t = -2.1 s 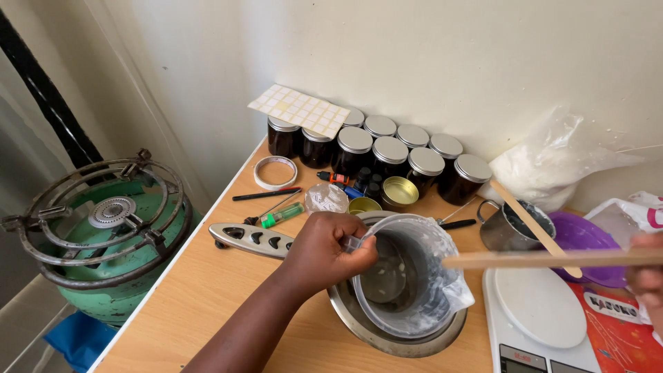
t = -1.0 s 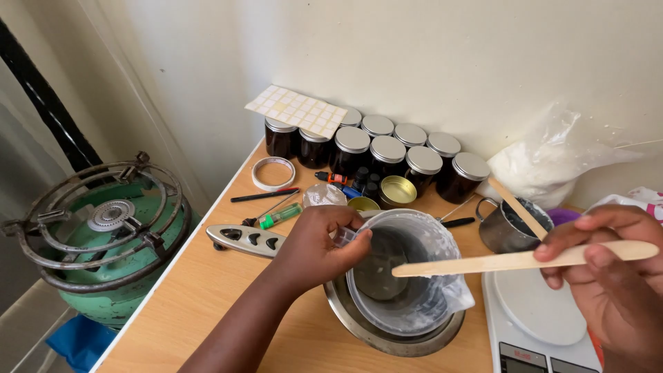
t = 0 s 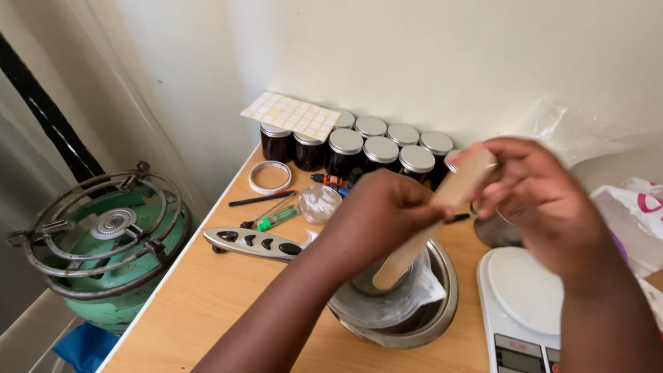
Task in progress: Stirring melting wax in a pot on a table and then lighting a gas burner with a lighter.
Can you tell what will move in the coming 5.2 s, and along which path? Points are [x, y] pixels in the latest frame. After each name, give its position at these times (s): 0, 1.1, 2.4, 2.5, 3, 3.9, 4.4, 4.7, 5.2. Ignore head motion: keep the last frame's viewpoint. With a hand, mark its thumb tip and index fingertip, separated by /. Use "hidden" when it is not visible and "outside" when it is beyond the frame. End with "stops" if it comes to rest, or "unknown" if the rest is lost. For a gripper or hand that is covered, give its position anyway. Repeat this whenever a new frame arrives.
wide wooden stirring stick: [433, 218] [350, 182] [340, 185] [336, 181] [334, 179] [325, 175] [322, 173] [335, 187] [328, 181]
wide wooden stirring stick: hidden [474, 187] [383, 184] [385, 194] [386, 193] [380, 190] [380, 207] [367, 157] [378, 180]
left hand: [452, 213]/[400, 225] [349, 151]/[352, 177] [331, 146]/[329, 171] [325, 144]/[331, 164] [318, 142]/[322, 160] [314, 138]/[310, 167] [308, 140]/[299, 167] [325, 148]/[312, 176] [314, 144]/[300, 171]
right hand: [501, 190]/[480, 161] [498, 208]/[486, 196] [464, 186]/[430, 194] [466, 192]/[432, 204] [463, 188]/[427, 196] [446, 174]/[423, 195] [456, 186]/[428, 205] [442, 159]/[405, 164] [446, 168]/[418, 185]

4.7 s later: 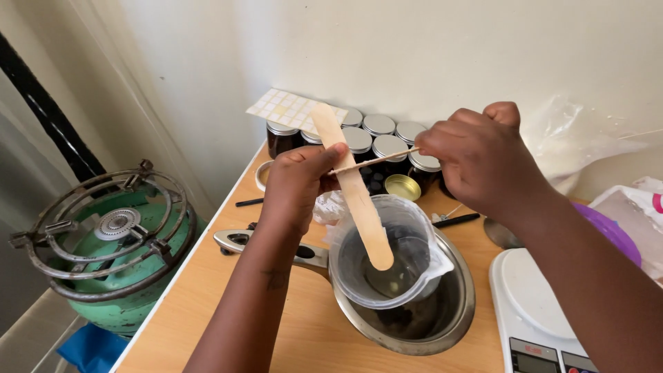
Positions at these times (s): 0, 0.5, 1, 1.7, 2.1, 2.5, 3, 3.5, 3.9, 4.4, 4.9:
wide wooden stirring stick: [352, 186] [345, 180] [332, 172] [342, 180] [327, 165] [343, 181] [333, 168] [340, 172] [341, 170] [341, 170] [332, 163]
wide wooden stirring stick: [392, 156] [405, 179] [408, 200] [401, 168] [399, 232] [394, 160] [426, 206] [394, 195] [403, 173] [399, 182] [406, 205]
left hand: [342, 146]/[329, 175] [330, 141]/[317, 170] [320, 134]/[317, 162] [333, 140]/[334, 165] [311, 128]/[307, 155] [328, 143]/[335, 154] [312, 129]/[323, 137] [326, 138]/[337, 148] [331, 132]/[342, 150] [330, 131]/[333, 162] [318, 129]/[327, 150]
right hand: [463, 157]/[424, 162] [467, 166]/[437, 183] [471, 186]/[433, 202] [463, 168]/[429, 174] [486, 208]/[447, 223] [441, 154]/[421, 168] [497, 181]/[453, 193] [455, 183]/[429, 201] [479, 178]/[441, 181] [469, 180]/[434, 190] [479, 191]/[438, 209]

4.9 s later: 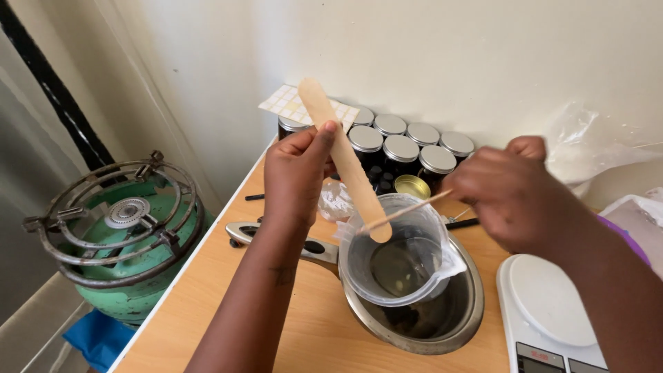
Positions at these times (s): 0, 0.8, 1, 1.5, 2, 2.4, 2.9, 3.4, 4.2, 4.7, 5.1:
wide wooden stirring stick: [345, 161] [336, 171] [348, 169] [357, 177] [338, 169] [343, 175] [336, 166] [346, 185] [297, 146] [270, 172] [314, 222]
wide wooden stirring stick: [416, 206] [421, 200] [419, 198] [404, 179] [414, 216] [412, 194] [400, 212] [405, 188] [447, 189] [456, 196] [437, 202]
left hand: [332, 127]/[340, 148] [314, 119]/[342, 115] [339, 128]/[336, 142] [354, 138]/[337, 156] [323, 130]/[320, 142] [318, 114]/[333, 141] [316, 115]/[329, 144] [323, 120]/[332, 150] [257, 107]/[277, 126] [201, 163]/[250, 167] [273, 239]/[323, 223]
right hand: [491, 195]/[449, 211] [473, 192]/[453, 203] [483, 191]/[455, 201] [475, 183]/[444, 190] [480, 201]/[455, 220] [459, 187]/[447, 203] [469, 200]/[441, 211] [484, 185]/[451, 194] [469, 202]/[471, 209] [461, 210]/[451, 203] [455, 224]/[458, 250]

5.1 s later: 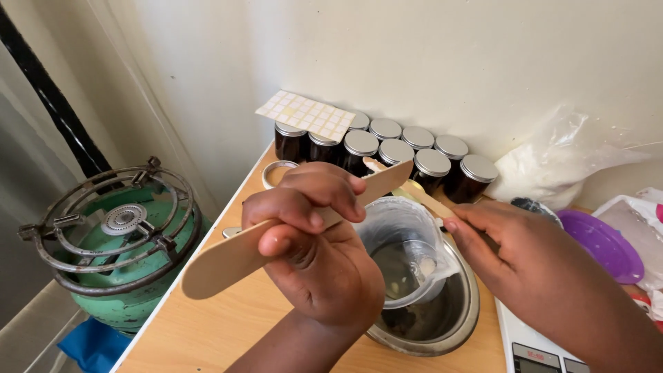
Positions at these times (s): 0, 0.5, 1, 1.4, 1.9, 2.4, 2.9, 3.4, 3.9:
wide wooden stirring stick: [306, 224] [359, 237] [381, 241] [365, 212] [306, 190] [404, 268] [390, 252] [333, 219] [419, 271]
wide wooden stirring stick: [430, 203] [435, 203] [447, 214] [457, 223] [461, 238] [455, 235] [452, 240] [453, 247] [449, 246]
left hand: [266, 240]/[316, 225] [350, 255]/[373, 247] [386, 266]/[393, 254] [354, 226]/[385, 203] [289, 199]/[287, 180] [416, 291]/[406, 276] [389, 265]/[395, 263] [329, 230]/[326, 223] [405, 321]/[410, 306]
right hand: [448, 224]/[451, 251] [452, 228]/[460, 251] [467, 241]/[492, 278] [475, 255]/[487, 275] [473, 269]/[479, 278] [464, 267]/[471, 275] [465, 270]/[475, 283] [496, 291]/[476, 271] [469, 284]/[477, 244]

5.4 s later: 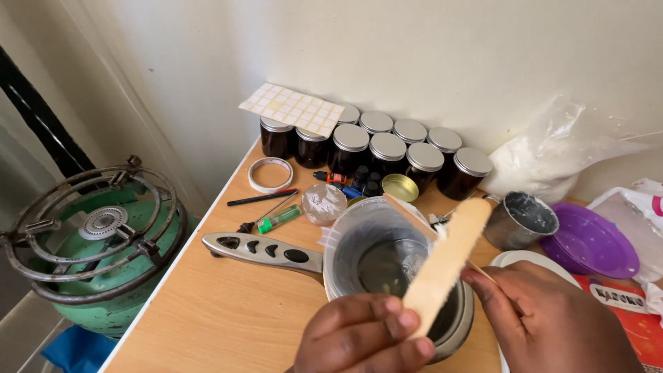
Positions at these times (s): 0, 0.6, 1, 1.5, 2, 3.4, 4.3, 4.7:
clear plastic measuring jug: [379, 253] [379, 253] [379, 253] [379, 253] [379, 253] [389, 253] [415, 256] [416, 262]
wide wooden stirring stick: [435, 282] [339, 246] [331, 248] [340, 264] [360, 278] [441, 224] [479, 232] [494, 228]
wide wooden stirring stick: [442, 241] [467, 242] [500, 224] [541, 200] [524, 207] stops
left hand: [427, 347]/[428, 340] [344, 252]/[349, 251] [337, 250]/[331, 241] [347, 270]/[342, 257] [376, 286]/[366, 279] [344, 231]/[342, 226] [383, 178]/[353, 220] [395, 194]/[360, 229]
right hand: [478, 282]/[470, 288] [493, 278]/[482, 286] [524, 245]/[485, 262] [552, 214]/[549, 210] [484, 235]/[486, 206] [488, 182]/[477, 184] [516, 199]/[517, 194] [514, 206]/[528, 192]

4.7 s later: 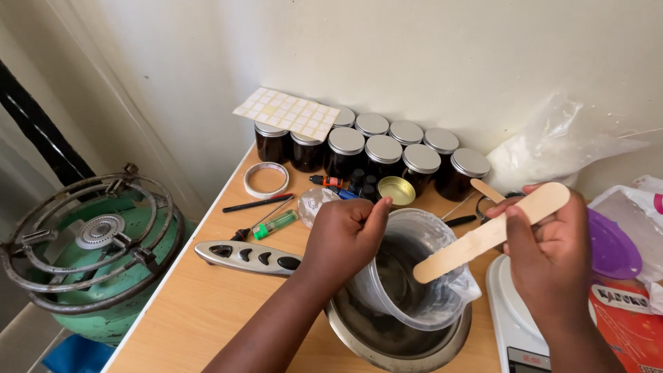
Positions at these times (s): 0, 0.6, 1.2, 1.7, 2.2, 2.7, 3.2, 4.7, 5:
clear plastic measuring jug: [412, 269] [415, 273] [420, 272] [422, 276] [419, 259] [414, 253] [415, 257] [415, 297] [419, 296]
wide wooden stirring stick: [491, 233] [561, 223] [495, 248] [519, 235] [570, 239] [558, 242] [554, 234] [428, 287] [468, 267]
left hand: [389, 201]/[355, 237] [394, 206]/[360, 240] [391, 208]/[366, 241] [400, 213]/[367, 245] [376, 198]/[355, 236] [372, 196]/[356, 236] [378, 202]/[357, 238] [399, 225]/[364, 249] [400, 225]/[364, 249]
right hand: [510, 211]/[525, 196] [595, 196]/[609, 182] [526, 226]/[543, 205] [545, 209]/[579, 204] outside/[621, 218] [620, 230]/[581, 230] [595, 224]/[553, 265] [448, 293]/[430, 280] [486, 276]/[473, 262]

